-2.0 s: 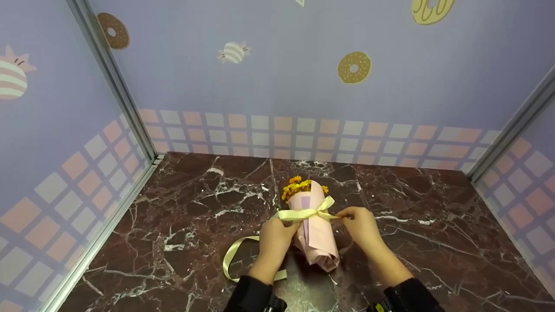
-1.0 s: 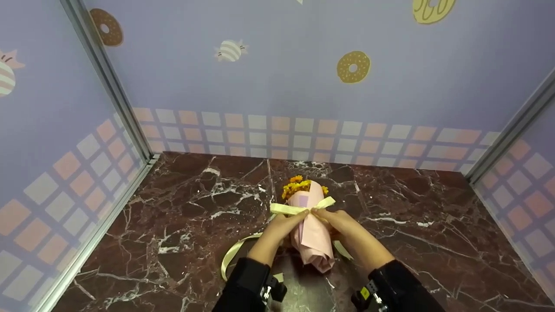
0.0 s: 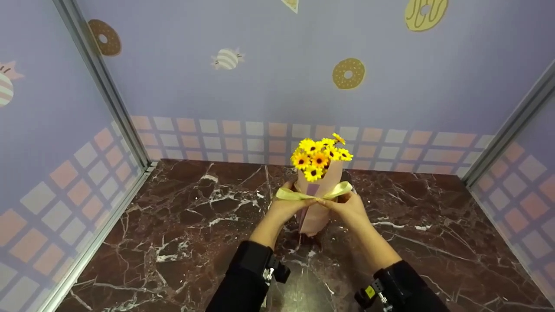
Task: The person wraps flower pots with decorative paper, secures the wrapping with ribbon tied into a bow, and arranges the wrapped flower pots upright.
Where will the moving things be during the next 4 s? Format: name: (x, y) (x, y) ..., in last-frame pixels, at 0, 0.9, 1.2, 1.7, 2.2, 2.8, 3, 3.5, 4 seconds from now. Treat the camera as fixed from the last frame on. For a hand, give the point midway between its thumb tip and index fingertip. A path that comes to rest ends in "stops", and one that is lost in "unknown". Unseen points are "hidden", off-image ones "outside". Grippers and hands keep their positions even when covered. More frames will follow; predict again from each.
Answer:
yellow flower pot wrapped in pink paper with ribbon bow: (318, 185) (316, 192) (322, 196) (323, 195) (320, 189) (322, 188) (319, 187) (322, 188) (321, 192)
left hand: (304, 185) (302, 192) (311, 194) (308, 194) (306, 186) (307, 187) (307, 189) (306, 188) (304, 193)
right hand: (320, 193) (319, 201) (324, 204) (324, 205) (322, 202) (319, 200) (320, 197) (325, 196) (323, 201)

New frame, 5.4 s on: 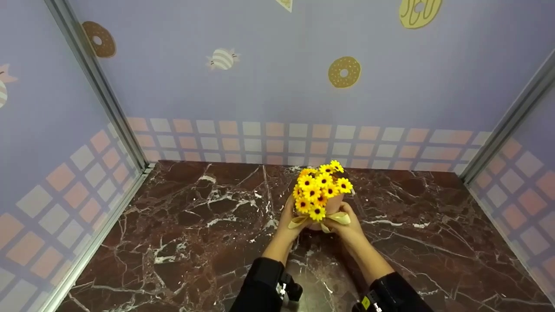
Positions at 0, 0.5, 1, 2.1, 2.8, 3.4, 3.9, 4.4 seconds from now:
right hand: (323, 209) (325, 210) (321, 211) (323, 209) (331, 207) (339, 210) (337, 228) (281, 270)

